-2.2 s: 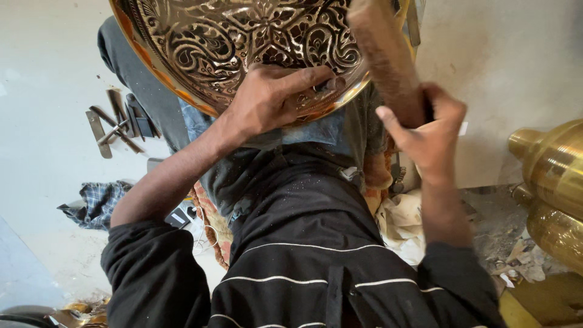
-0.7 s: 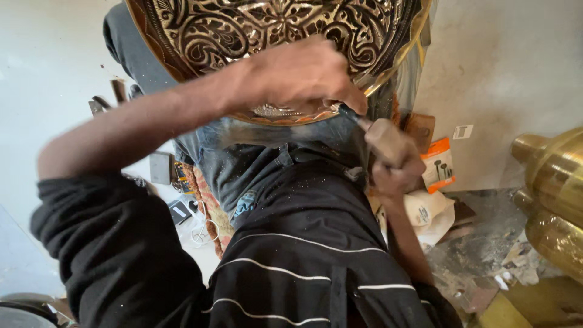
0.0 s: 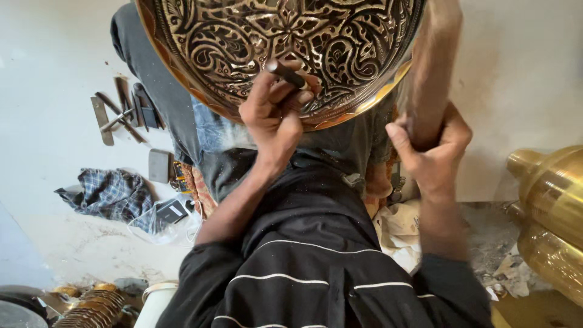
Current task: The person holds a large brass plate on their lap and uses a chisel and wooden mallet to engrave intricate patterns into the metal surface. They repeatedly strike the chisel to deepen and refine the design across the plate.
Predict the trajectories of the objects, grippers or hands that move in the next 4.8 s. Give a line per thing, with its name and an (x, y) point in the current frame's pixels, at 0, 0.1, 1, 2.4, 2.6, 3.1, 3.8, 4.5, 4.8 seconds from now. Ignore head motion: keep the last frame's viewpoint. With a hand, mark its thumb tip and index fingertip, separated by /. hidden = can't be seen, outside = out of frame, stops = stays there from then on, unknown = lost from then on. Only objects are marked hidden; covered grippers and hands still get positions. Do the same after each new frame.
metal chisel: (287, 75) (294, 73) (321, 83) (359, 109) (351, 89) (294, 71) (315, 100) (369, 109) (372, 117)
wooden mallet stick: (432, 73) (435, 73) (413, 51) (433, 151) (471, 99) (427, 56) (396, 85) (415, 135) (409, 154)
left hand: (297, 95)/(294, 63) (303, 96)/(300, 65) (303, 101)/(314, 77) (338, 111)/(367, 100) (328, 103)/(356, 76) (304, 96)/(303, 61) (312, 99)/(325, 73) (344, 108)/(384, 99) (335, 109)/(394, 109)
right hand: (395, 124)/(413, 117) (397, 126)/(412, 109) (460, 107)/(450, 46) (410, 163)/(422, 161) (442, 141)/(457, 122) (410, 108)/(430, 67) (459, 120)/(430, 79) (416, 173)/(441, 142) (385, 178)/(412, 156)

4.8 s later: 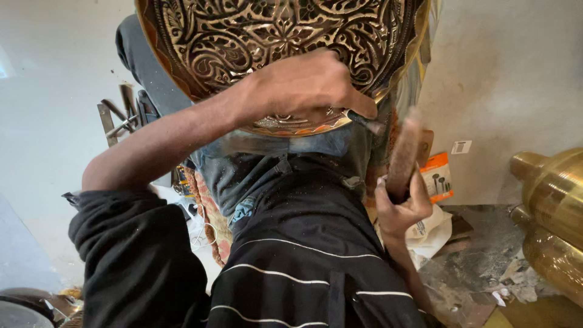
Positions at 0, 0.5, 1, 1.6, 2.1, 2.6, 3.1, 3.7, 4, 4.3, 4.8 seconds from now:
metal chisel: (363, 121) (365, 110) (294, 88) (343, 86) (330, 98) (364, 94) (354, 93) (350, 89) (356, 93) stops
wooden mallet stick: (404, 157) (463, 147) (397, 93) (416, 121) (405, 105) (445, 114) (442, 106) (440, 108) (516, 120) (411, 106) (451, 106)
left hand: (327, 114)/(383, 113) (342, 117)/(369, 98) (300, 96)/(296, 71) (311, 94)/(341, 72) (319, 92)/(350, 75) (332, 100)/(366, 83) (323, 100)/(358, 78) (320, 95)/(348, 81) (339, 110)/(358, 81) (337, 113)/(357, 79) (315, 96)/(358, 79)
right hand: (381, 181)/(406, 159) (413, 166)/(434, 140) (450, 132)/(440, 91) (381, 160)/(401, 143) (442, 145)/(446, 114) (442, 152)/(461, 125) (435, 155)/(453, 134) (446, 141)/(457, 115) (449, 145)/(457, 128) (437, 155)/(444, 117) (457, 142)/(471, 139)

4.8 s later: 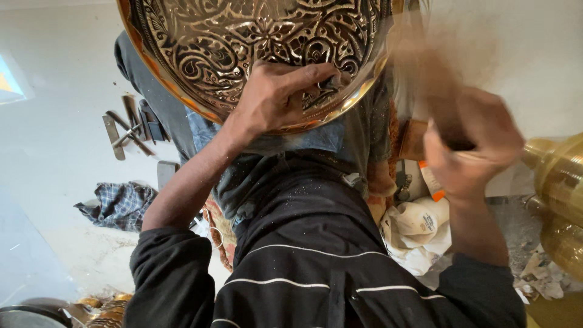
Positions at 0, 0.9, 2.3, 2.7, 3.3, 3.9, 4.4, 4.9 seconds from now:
metal chisel: (333, 82) (333, 83) (279, 43) (307, 65) (314, 80) (337, 101) (339, 109) (341, 103)
wooden mallet stick: (430, 87) (415, 93) (418, 124) (433, 109) (416, 51) (395, 124) (409, 167) (388, 119)
left hand: (296, 87)/(334, 66) (299, 96)/(331, 68) (287, 62)/(292, 32) (282, 74)/(304, 48) (290, 93)/(312, 68) (298, 90)/(349, 83) (317, 97)/(350, 110) (308, 88)/(348, 79)
right hand: (439, 122)/(453, 118) (423, 135)/(437, 107) (362, 144)/(375, 134) (365, 135)/(372, 131) (402, 109)/(425, 97) (384, 140)/(405, 134) (364, 147)/(370, 157) (381, 135)/(391, 126)

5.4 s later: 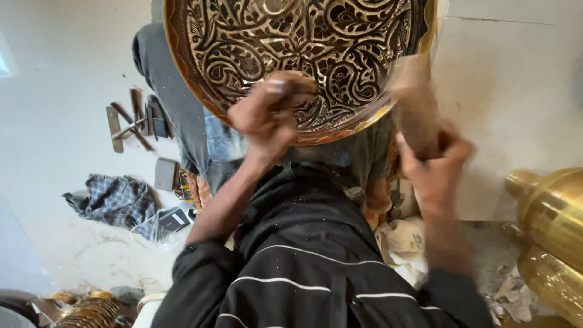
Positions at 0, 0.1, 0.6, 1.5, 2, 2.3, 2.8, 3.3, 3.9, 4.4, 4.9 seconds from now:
engraved brass plate: (299, 50) (299, 50) (307, 48) (338, 81) stops
metal chisel: (291, 88) (238, 90) (176, 110) (257, 60) (290, 68) (323, 73) (361, 104) (320, 120) (327, 118) (325, 120) (346, 117)
wooden mallet stick: (415, 108) (437, 104) (484, 76) (423, 108) (399, 93) (382, 84) (404, 124) (369, 140) (396, 167) (375, 135) (410, 172)
left hand: (292, 94)/(297, 75) (260, 93)/(247, 75) (212, 120)/(187, 100) (267, 74)/(248, 39) (275, 78)/(289, 55) (280, 91)/(317, 61) (333, 85)/(358, 96) (315, 111)/(337, 133) (322, 113)/(335, 125) (320, 116)/(339, 127) (338, 111)/(356, 131)
right hand: (411, 138)/(445, 131) (377, 138)/(387, 139) (404, 103)/(409, 90) (374, 143)/(384, 135) (364, 145)/(381, 143) (350, 141)/(366, 136) (356, 138)/(380, 131) (339, 134)/(359, 128) (366, 125)/(373, 119) (360, 130)/(379, 123) (365, 124)/(381, 125)

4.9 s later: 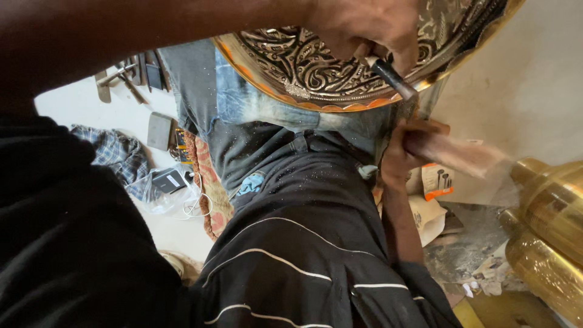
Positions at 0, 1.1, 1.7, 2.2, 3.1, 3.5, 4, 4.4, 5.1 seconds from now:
metal chisel: (393, 78) (362, 71) (375, 62) (371, 62) (376, 53) (439, 49) (426, 53) (423, 46) (381, 39)
wooden mallet stick: (451, 153) (401, 109) (422, 125) (461, 157) (474, 140) (523, 144) (522, 155) (461, 84) (432, 79)
left hand: (384, 69)/(403, 97) (355, 68)/(390, 82) (358, 61)/(403, 70) (365, 54)/(419, 75) (349, 53)/(403, 56) (386, 41)/(450, 43) (378, 50)/(452, 48) (364, 45)/(437, 40) (315, 50)/(390, 23)
right hand: (403, 91)/(425, 93) (376, 91)/(415, 91) (391, 101)/(405, 101) (389, 101)/(407, 106) (420, 94)/(439, 104) (432, 90)/(457, 100) (444, 94)/(449, 110) (432, 102)/(456, 101) (413, 100)/(429, 103)

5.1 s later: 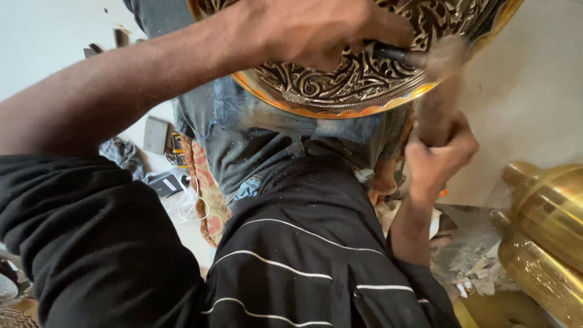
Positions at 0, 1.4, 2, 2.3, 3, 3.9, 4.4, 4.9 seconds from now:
metal chisel: (398, 55) (414, 55) (398, 10) outside (396, 28) (396, 5) (373, 9) (364, 5)
wooden mallet stick: (441, 91) (517, 139) (452, 89) (448, 105) (479, 61) (545, 18) (497, 4) outside
left hand: (330, 62)/(407, 39) (341, 61)/(418, 40) (357, 34)/outside (331, 26)/outside (322, 54)/(386, 1) (328, 42)/outside (317, 47)/outside (314, 42)/outside
right hand: (422, 111)/(438, 115) (446, 122)/(459, 129) (445, 131)/(481, 127) (364, 126)/(381, 123) (444, 103)/(480, 81) (479, 64)/(533, 30) (470, 61)/(526, 34) (460, 62)/(511, 23)

